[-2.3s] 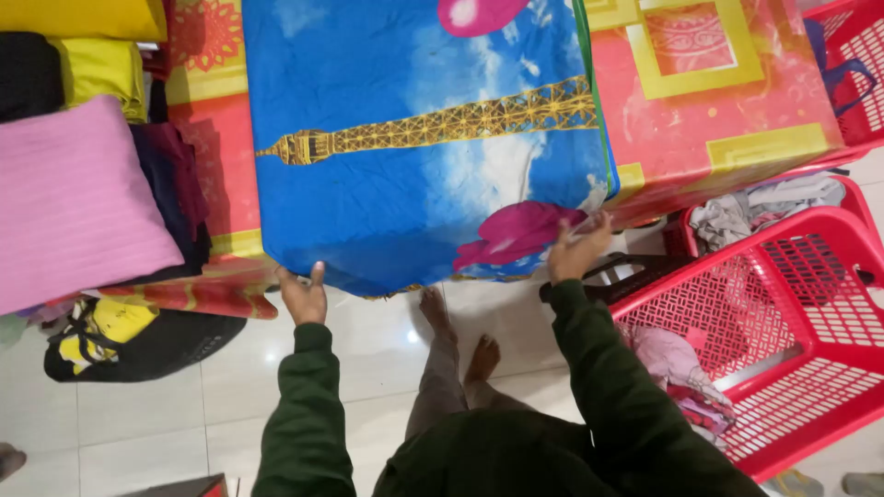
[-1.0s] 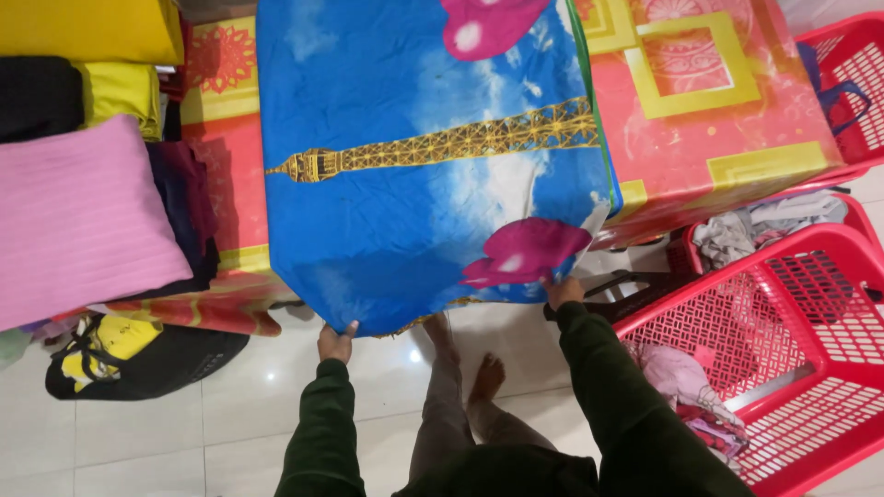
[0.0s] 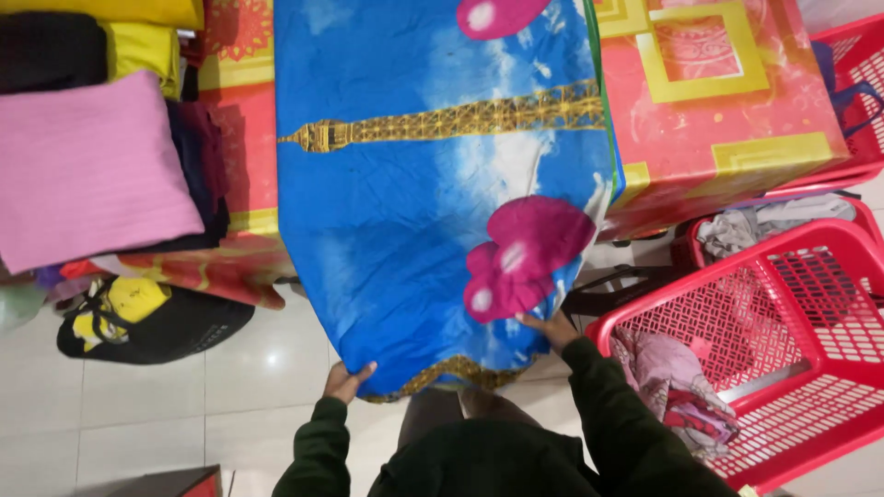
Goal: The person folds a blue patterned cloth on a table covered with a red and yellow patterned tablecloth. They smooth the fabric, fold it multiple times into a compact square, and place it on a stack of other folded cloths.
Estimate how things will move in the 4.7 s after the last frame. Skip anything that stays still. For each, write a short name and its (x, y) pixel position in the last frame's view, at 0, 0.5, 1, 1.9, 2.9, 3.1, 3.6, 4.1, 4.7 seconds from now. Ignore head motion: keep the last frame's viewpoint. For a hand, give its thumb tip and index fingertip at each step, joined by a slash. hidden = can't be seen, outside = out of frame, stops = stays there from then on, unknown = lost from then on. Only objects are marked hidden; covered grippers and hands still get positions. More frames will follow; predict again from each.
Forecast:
blue patterned cloth with pink hearts: (445, 186) (440, 235) (432, 284) (428, 301) (427, 61) (426, 87) (417, 101) (419, 101) (411, 87)
left hand: (374, 362)/(369, 356) (352, 397)/(350, 396) (310, 435)/(292, 405) (280, 476)/(274, 427) (351, 174)/(350, 163) (381, 214)/(360, 218) (398, 238)/(407, 246) (394, 250)/(404, 258) (400, 233)/(399, 246)
right hand: (518, 316)/(526, 285) (540, 332)/(551, 313) (558, 396)/(559, 376) (586, 386)/(593, 373) (496, 163)/(522, 122) (528, 168)/(527, 157) (423, 255)/(437, 215) (393, 202)/(399, 170) (556, 16)/(556, 14)

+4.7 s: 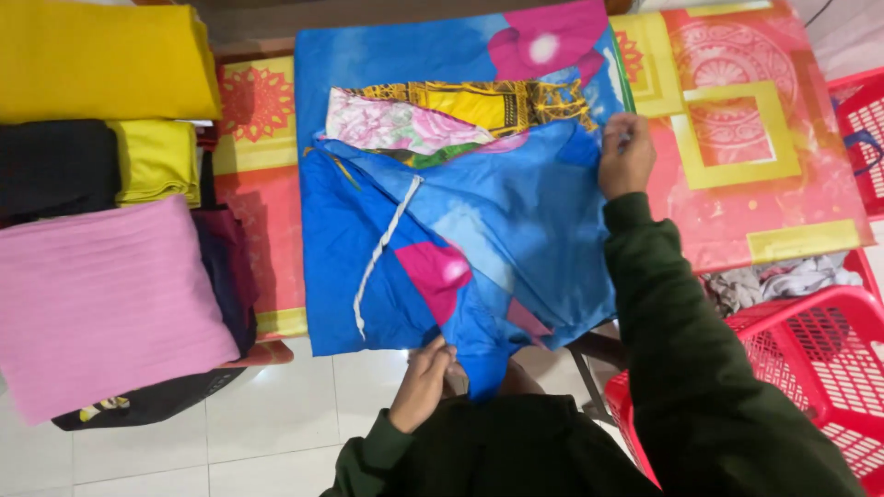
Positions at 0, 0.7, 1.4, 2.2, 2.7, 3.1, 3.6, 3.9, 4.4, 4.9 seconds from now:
blue patterned cloth with pink hearts: (459, 193) (467, 181) (475, 181) (474, 171) (462, 185) (463, 185) (472, 188) (481, 183) (474, 180) (479, 242)
left hand: (448, 348)/(449, 365) (489, 234)/(489, 221) (339, 152)/(329, 149) (324, 168)/(291, 153) (336, 333)/(318, 327) (331, 323)/(322, 321) (332, 328)/(328, 321) (334, 334)/(331, 337) (333, 337)/(331, 325) (295, 406)/(311, 396)
right hand: (614, 124)/(614, 121) (611, 211)/(636, 195) (613, 161)/(618, 153) (598, 151)/(626, 124) (586, 303)/(621, 291) (652, 299)/(646, 292) (650, 299)/(652, 297) (666, 290)/(672, 282) (642, 299)/(641, 309) (723, 364)/(722, 357)

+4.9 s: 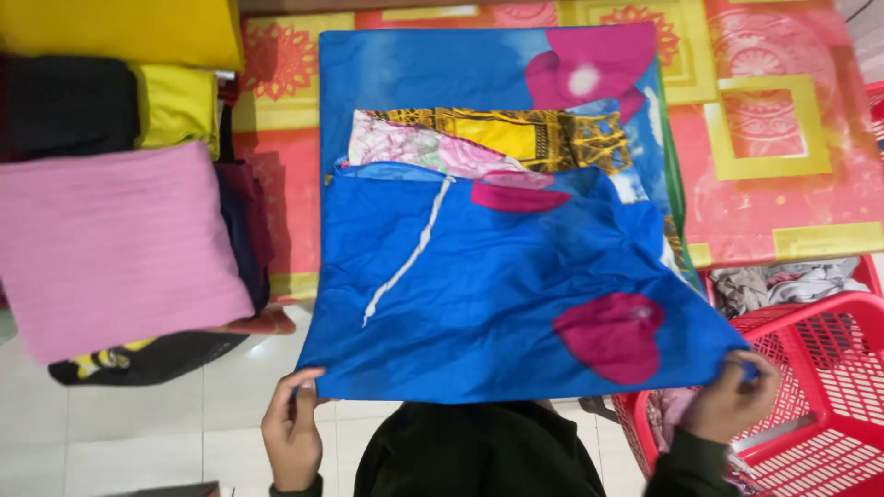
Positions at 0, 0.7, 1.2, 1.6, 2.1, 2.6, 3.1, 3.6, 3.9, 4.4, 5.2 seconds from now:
blue patterned cloth with pink hearts: (497, 228) (486, 208) (483, 142) (494, 136) (499, 126) (497, 120) (502, 117) (504, 129) (506, 133) (505, 125) (497, 126)
left hand: (304, 381)/(320, 372) (286, 319)/(296, 317) (302, 74)/(290, 71) (318, 68)/(312, 71) (325, 58)/(323, 50) (324, 62)/(320, 65) (333, 62)/(326, 63) (343, 56)/(333, 64) (341, 58)/(327, 69) (337, 56)/(328, 61) (331, 52)/(329, 54)
right hand: (737, 365)/(736, 358) (732, 293)/(745, 303) (643, 52)/(663, 58) (653, 51)/(659, 61) (655, 53)/(679, 50) (681, 20)/outside (617, 48)/(619, 33) (623, 56)/(634, 61) (653, 38)/(672, 44) (593, 51)/(590, 33) (603, 61)/(604, 65)

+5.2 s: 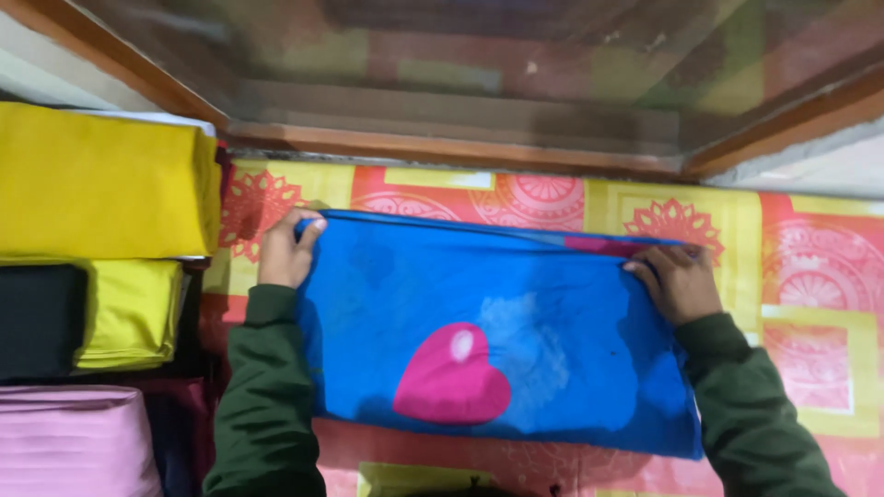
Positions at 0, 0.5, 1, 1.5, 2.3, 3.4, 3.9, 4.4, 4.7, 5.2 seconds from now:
blue patterned cloth with pink hearts: (495, 331) (506, 327) (498, 325) (500, 320) (503, 330) (509, 309) (496, 305) (485, 346) (491, 329) (493, 325)
left hand: (320, 222)/(319, 219) (325, 209)/(322, 217) (406, 238)/(412, 222) (502, 235)/(499, 227) (342, 225)/(334, 223) (317, 219)/(311, 208) (287, 398)/(290, 377) (368, 455)/(372, 428) (407, 420)/(416, 410) (381, 415)/(382, 414)
right hand: (630, 267)/(631, 266) (643, 247)/(654, 242) (601, 257)/(598, 241) (529, 252)/(531, 240) (603, 252)/(613, 251) (710, 250)/(710, 237) (694, 417)/(690, 414) (578, 457)/(595, 440) (527, 434)/(529, 424) (563, 439)/(557, 436)

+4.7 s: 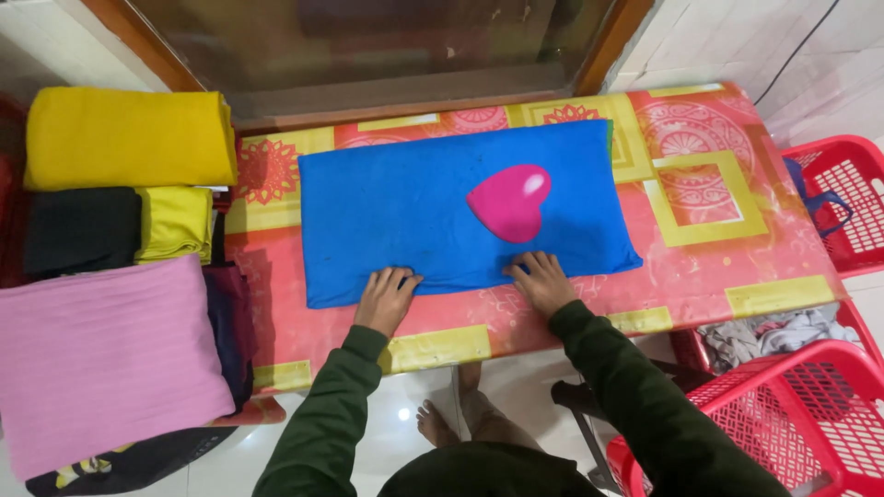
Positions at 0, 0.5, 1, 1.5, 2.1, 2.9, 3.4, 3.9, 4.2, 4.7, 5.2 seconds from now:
left hand: (412, 287)/(419, 280) (391, 299)/(392, 294) (302, 302)/(292, 306) (309, 298)/(304, 296) (294, 288)/(286, 281) (380, 206)/(354, 185) (434, 167)/(419, 141) (325, 178)/(305, 163) (409, 217)/(385, 187) (298, 284)/(264, 277) (347, 271)/(324, 248)
right hand: (511, 282)/(510, 272) (537, 271)/(533, 275) (644, 262)/(658, 262) (614, 266)/(636, 260) (591, 235)/(611, 213) (535, 204)/(551, 170) (473, 160)/(489, 124) (566, 144)/(577, 129) (509, 203)/(531, 168) (645, 244)/(668, 229) (587, 240)/(610, 212)

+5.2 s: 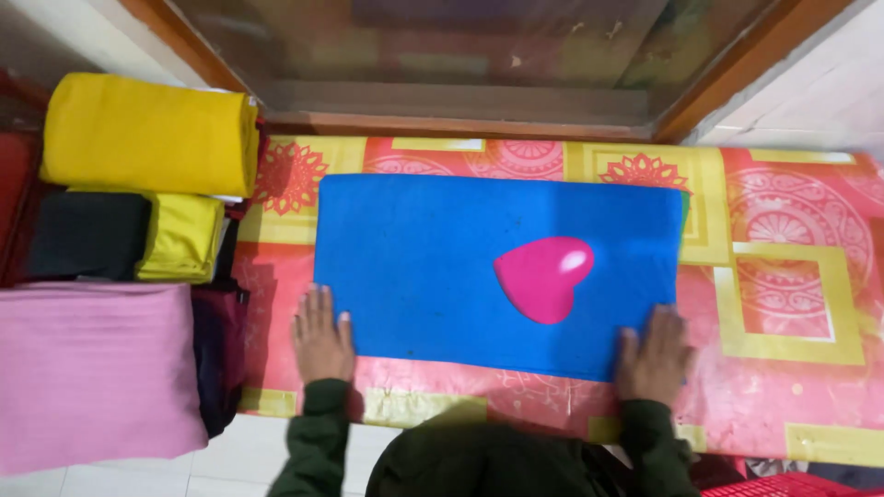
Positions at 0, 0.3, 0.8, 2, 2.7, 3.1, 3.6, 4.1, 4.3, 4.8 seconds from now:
blue patterned cloth with pink hearts: (497, 276) (497, 276) (497, 276) (498, 274) (478, 299) (462, 311) (468, 317) (482, 395) (489, 423) (496, 435)
left hand: (347, 315)/(327, 286) (357, 269)/(328, 245) (361, 202)/(345, 177) (339, 298)/(324, 302) (312, 321)/(288, 309) (309, 343)/(267, 322) (326, 453)/(312, 424) outside outside outside
right hand: (623, 332)/(659, 307) (607, 284)/(654, 258) (628, 206)/(648, 180) (613, 341)/(649, 311) (490, 309)/(520, 285) (461, 339)/(485, 306) (516, 474)/(541, 455) outside outside outside

